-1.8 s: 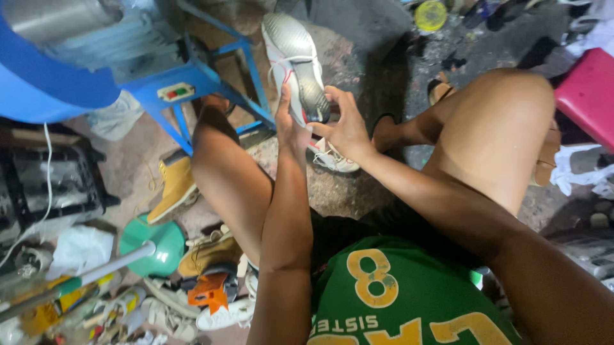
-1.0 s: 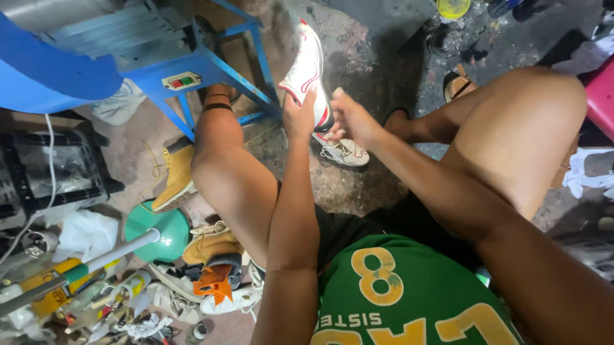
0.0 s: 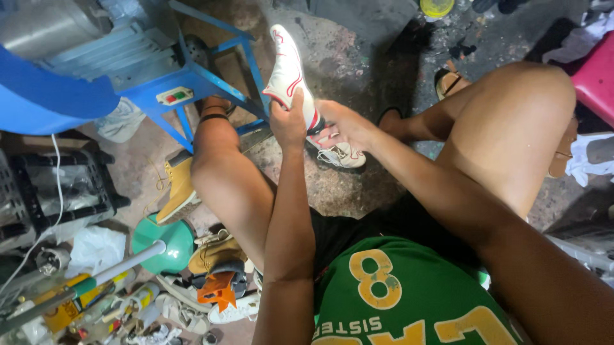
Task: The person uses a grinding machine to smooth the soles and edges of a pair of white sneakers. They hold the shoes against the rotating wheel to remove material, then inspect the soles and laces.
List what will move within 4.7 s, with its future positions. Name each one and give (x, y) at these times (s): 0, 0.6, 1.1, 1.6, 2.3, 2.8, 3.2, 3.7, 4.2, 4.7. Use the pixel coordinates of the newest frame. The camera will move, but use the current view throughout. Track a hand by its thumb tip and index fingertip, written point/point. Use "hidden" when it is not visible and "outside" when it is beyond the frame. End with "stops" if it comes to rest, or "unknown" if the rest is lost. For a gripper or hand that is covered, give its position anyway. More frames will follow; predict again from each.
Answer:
white sneaker with red trim and black sole: (291, 79) (293, 65) (291, 70) (282, 21) outside outside outside outside stops
left hand: (300, 87)/(286, 86) (221, 111)/(223, 115) (181, 100)/(198, 99) (281, 31)/(294, 33) outside outside outside outside stops
right hand: (318, 105)/(310, 110) (309, 95)/(307, 98) (307, 101)/(305, 105) (291, 52)/(289, 66) (260, 7)/(283, 14) outside outside stops

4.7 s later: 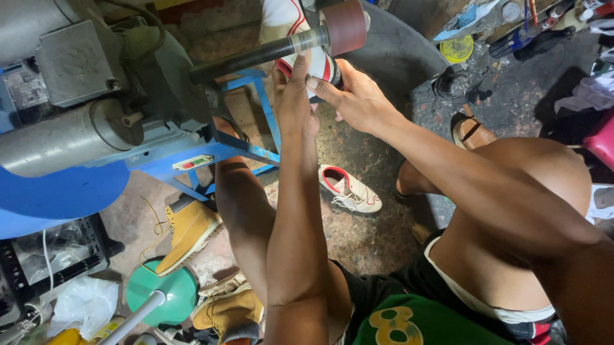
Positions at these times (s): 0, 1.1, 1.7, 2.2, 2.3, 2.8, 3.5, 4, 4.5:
white sneaker with red trim and black sole: (296, 34) (295, 33) (299, 37) (301, 39) (301, 39) (303, 36) (319, 56) (307, 41) (299, 43)
left hand: (300, 55)/(291, 48) (298, 50)/(290, 44) (300, 55)/(292, 49) (302, 57)/(297, 50) (303, 58)/(297, 50) (305, 60)/(299, 51) (299, 71)/(321, 66) (306, 54)/(305, 47) (303, 58)/(305, 53)
right hand: (309, 83)/(322, 78) (309, 76)/(323, 76) (311, 81)/(320, 73) (313, 85)/(324, 78) (313, 85)/(324, 78) (315, 87)/(326, 80) (322, 114)/(345, 78) (327, 74)/(328, 71) (319, 72)/(328, 92)

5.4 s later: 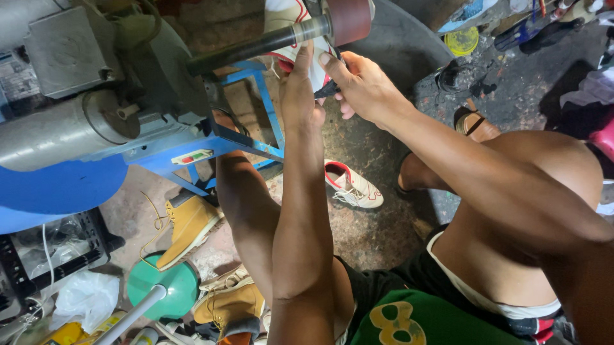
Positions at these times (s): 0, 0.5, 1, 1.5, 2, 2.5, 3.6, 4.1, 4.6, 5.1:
left hand: (303, 45)/(303, 43) (305, 49)/(307, 44) (307, 49)/(309, 43) (307, 46)/(315, 44) (308, 48)/(304, 41) (300, 46)/(304, 45) (298, 34)/(298, 37) stops
right hand: (322, 56)/(323, 75) (326, 59)/(327, 73) (327, 59)/(337, 82) (327, 58)/(333, 76) (328, 58)/(332, 73) (316, 74)/(325, 73) (310, 56)/(324, 62) (313, 62)/(323, 70) (314, 65)/(326, 72) (317, 67)/(329, 76)

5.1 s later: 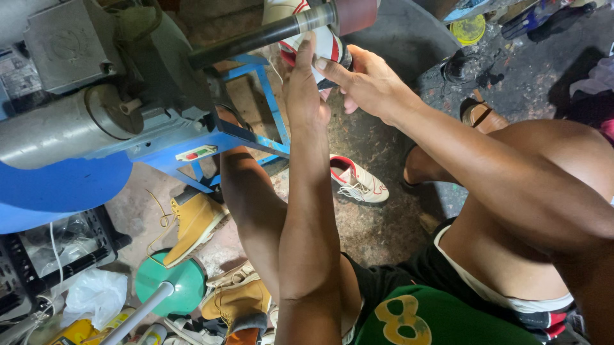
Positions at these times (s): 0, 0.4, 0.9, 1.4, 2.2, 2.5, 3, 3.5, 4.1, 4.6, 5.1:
white sneaker with red trim and black sole: (304, 25) (313, 37) (380, 97) (387, 118) (319, 92) (299, 55) (289, 24) (289, 17) stops
left hand: (306, 42)/(295, 35) (309, 52)/(312, 46) (343, 131)/(375, 129) (352, 144)/(392, 141) (328, 101)/(326, 91) (311, 66)/(301, 59) (298, 37)/(298, 26) (295, 26)/(300, 19) stops
right hand: (319, 63)/(330, 72) (328, 83)/(337, 76) (414, 101)/(392, 126) (397, 131)/(382, 134) (348, 127)/(347, 116) (322, 97)/(320, 102) (319, 56)/(309, 58) (320, 42)/(309, 52) (318, 38)/(310, 47) stops

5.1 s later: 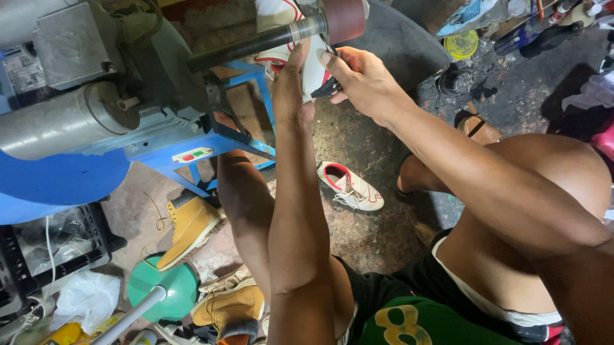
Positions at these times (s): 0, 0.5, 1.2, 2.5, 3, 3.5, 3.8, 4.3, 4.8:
white sneaker with red trim and black sole: (295, 34) (296, 36) (297, 37) (343, 91) (387, 126) (384, 116) (393, 121) (389, 116) (394, 125)
left hand: (299, 43)/(303, 35) (301, 43)/(305, 35) (302, 45)/(309, 37) (323, 110)/(353, 99) (367, 154)/(387, 147) (360, 142)/(356, 153) (381, 142)/(371, 156) (352, 140)/(354, 152) (287, 151)/(301, 152)
right hand: (323, 56)/(316, 64) (325, 58)/(317, 65) (326, 58)/(317, 65) (386, 95)/(377, 111) (392, 133)/(386, 125) (388, 122)/(388, 110) (393, 117)/(389, 107) (399, 116)/(390, 106) (396, 115)/(389, 112)

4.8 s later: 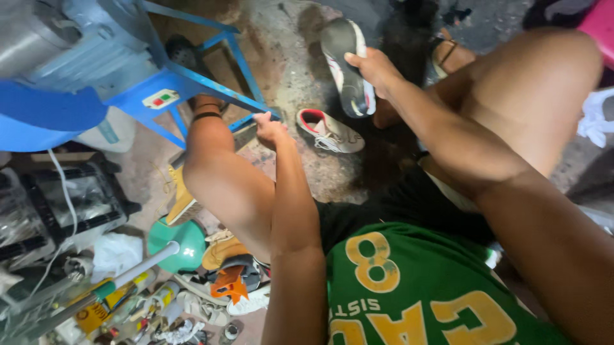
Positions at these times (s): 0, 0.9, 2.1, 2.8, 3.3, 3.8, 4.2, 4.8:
white sneaker with red trim and black sole: (348, 67) (345, 74) (369, 44) (286, 65) (345, 53) (348, 39) (336, 16) (350, 19)
white sneaker with red trim and black sole: (330, 132) (330, 132) (241, 91) (248, 129) (261, 64) (289, 49) (285, 31) (295, 31)
left hand: (257, 111)/(271, 111) (301, 103)/(297, 109) (207, 127)/(199, 84) (236, 164)/(232, 152) (238, 132)/(249, 100) (272, 103)/(291, 78) (274, 80)/(296, 57) (280, 80)/(300, 54)
right hand: (347, 55)/(343, 56) (350, 64)/(345, 64) (382, 36)/(361, 39) (293, 98)/(290, 77) (379, 55)/(344, 51) (384, 40)/(351, 37) (377, 7)/(340, 9) (378, 6)/(345, 4)

